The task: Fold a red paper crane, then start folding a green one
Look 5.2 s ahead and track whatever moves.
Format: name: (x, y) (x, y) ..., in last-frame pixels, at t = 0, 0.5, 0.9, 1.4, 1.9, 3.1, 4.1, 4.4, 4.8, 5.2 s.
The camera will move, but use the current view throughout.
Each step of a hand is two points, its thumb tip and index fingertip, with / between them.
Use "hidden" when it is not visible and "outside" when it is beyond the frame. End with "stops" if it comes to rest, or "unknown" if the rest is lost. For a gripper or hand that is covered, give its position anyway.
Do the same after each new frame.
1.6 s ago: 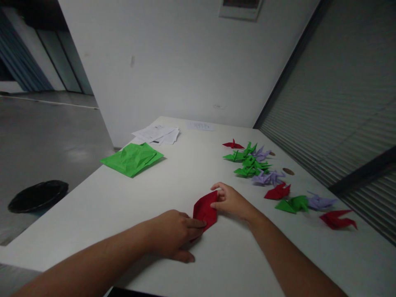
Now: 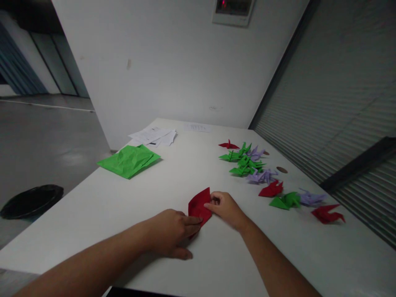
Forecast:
red origami paper: (199, 209) (199, 207) (197, 206) (197, 206) (197, 210) (199, 212) stops
left hand: (190, 260)/(202, 231) (191, 259)/(202, 230) (191, 259)/(202, 230) (192, 252)/(199, 233) (183, 207)/(193, 210) (187, 221)/(197, 217) (187, 233)/(196, 222) (187, 232)/(199, 219) (188, 232)/(201, 219) (188, 235)/(201, 218)
right hand: (205, 203)/(210, 205) (204, 204)/(210, 206) (204, 206)/(210, 209) (205, 213)/(196, 214) (206, 213)/(195, 212) (206, 204)/(204, 205) (205, 194)/(202, 199) (208, 195)/(197, 193) (204, 215)/(193, 203) (204, 213)/(199, 194)

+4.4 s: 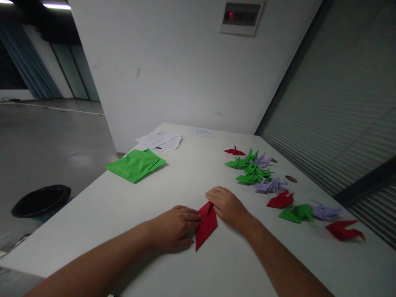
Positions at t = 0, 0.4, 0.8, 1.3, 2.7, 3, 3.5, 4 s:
red origami paper: (206, 223) (203, 227) (205, 224) (205, 223) hidden (200, 202) (198, 207) (199, 218)
left hand: (193, 243)/(205, 230) (194, 243)/(207, 229) (194, 247)/(207, 229) (194, 259)/(207, 241) unknown
right hand: (214, 204)/(202, 201) (209, 225)/(198, 212) (210, 223)/(204, 202) (212, 215)/(205, 199) (217, 216)/(213, 199) (219, 225)/(214, 203) (214, 246)/(206, 226) (208, 245)/(199, 229)

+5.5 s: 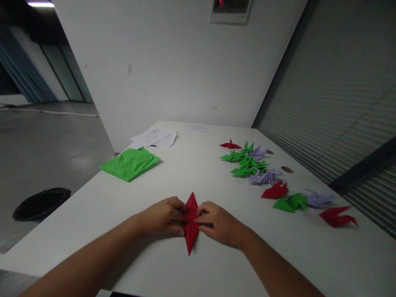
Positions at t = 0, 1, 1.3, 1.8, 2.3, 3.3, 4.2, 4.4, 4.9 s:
left hand: (185, 234)/(187, 227) (184, 228)/(193, 208) (185, 227)/(191, 210) (181, 213)/(184, 219) (185, 221)/(191, 224) (186, 219)/(191, 203) (187, 217)/(190, 193) (188, 216)/(189, 191) (188, 212)/(191, 192)
right hand: (200, 228)/(193, 226) (201, 216)/(198, 200) (200, 221)/(196, 210) (202, 229)/(192, 229) (196, 244)/(191, 228) (198, 218)/(195, 204) (198, 217)/(194, 198) (197, 217)/(194, 198) (197, 215)/(197, 195)

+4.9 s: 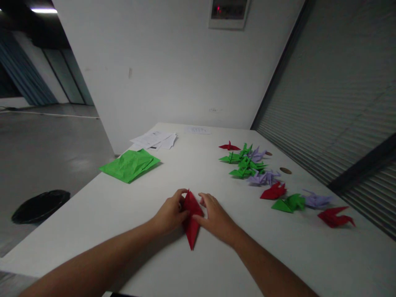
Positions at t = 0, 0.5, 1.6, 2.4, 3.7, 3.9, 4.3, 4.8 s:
red origami paper: (191, 218) (196, 210) (190, 203) (187, 205) (193, 213) (194, 214) (196, 215) (197, 219)
left hand: (187, 213)/(190, 193) (191, 208)/(188, 192) (193, 211)/(188, 203) (194, 215)/(192, 204) (194, 206)/(189, 212) (193, 206)/(186, 214) (186, 209)/(186, 205) (191, 238)/(197, 211)
right hand: (196, 216)/(196, 196) (203, 207)/(204, 187) (199, 210)/(198, 214) (196, 219)/(195, 220) (193, 207)/(195, 211) (194, 207)/(197, 212) (201, 210)/(205, 217) (203, 213)/(202, 208)

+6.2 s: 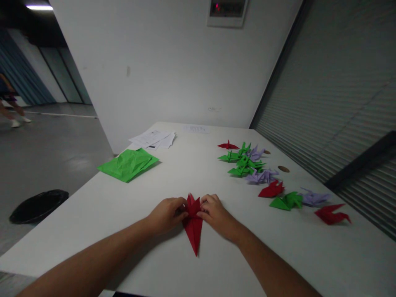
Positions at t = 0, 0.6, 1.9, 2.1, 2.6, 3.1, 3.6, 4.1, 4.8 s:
left hand: (186, 214)/(187, 212) (187, 209)/(189, 209) (186, 217)/(197, 211) (185, 217)/(196, 205) (185, 217)/(195, 202) (185, 217)/(194, 202) (186, 219)/(196, 217) (186, 220)/(195, 220) (184, 215)/(189, 216)
right hand: (196, 212)/(200, 218) (197, 208)/(199, 214) (194, 224)/(188, 223) (193, 225)/(188, 223) (201, 225)/(195, 225) (203, 222)/(199, 226) (202, 222)/(197, 224) (201, 216)/(195, 210) (197, 219)/(192, 208)

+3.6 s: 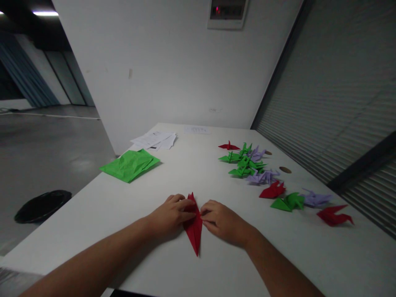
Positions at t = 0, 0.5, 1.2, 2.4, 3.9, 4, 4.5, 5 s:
red origami paper: (194, 223) (193, 222) (192, 220) (190, 213) (189, 209) (189, 210) (188, 213) (187, 210)
left hand: (187, 219)/(197, 217) (187, 220)/(196, 220) (185, 215)/(190, 216) (186, 207)/(184, 189) (188, 208)/(185, 196) (188, 209)/(184, 192) (191, 210)/(186, 193) (190, 206)/(184, 192)
right hand: (202, 222)/(198, 224) (202, 217)/(196, 210) (198, 219)/(192, 208) (201, 214)/(194, 205) (196, 209)/(199, 202) (195, 208)/(198, 203) (194, 208)/(198, 201) (193, 206)/(198, 208)

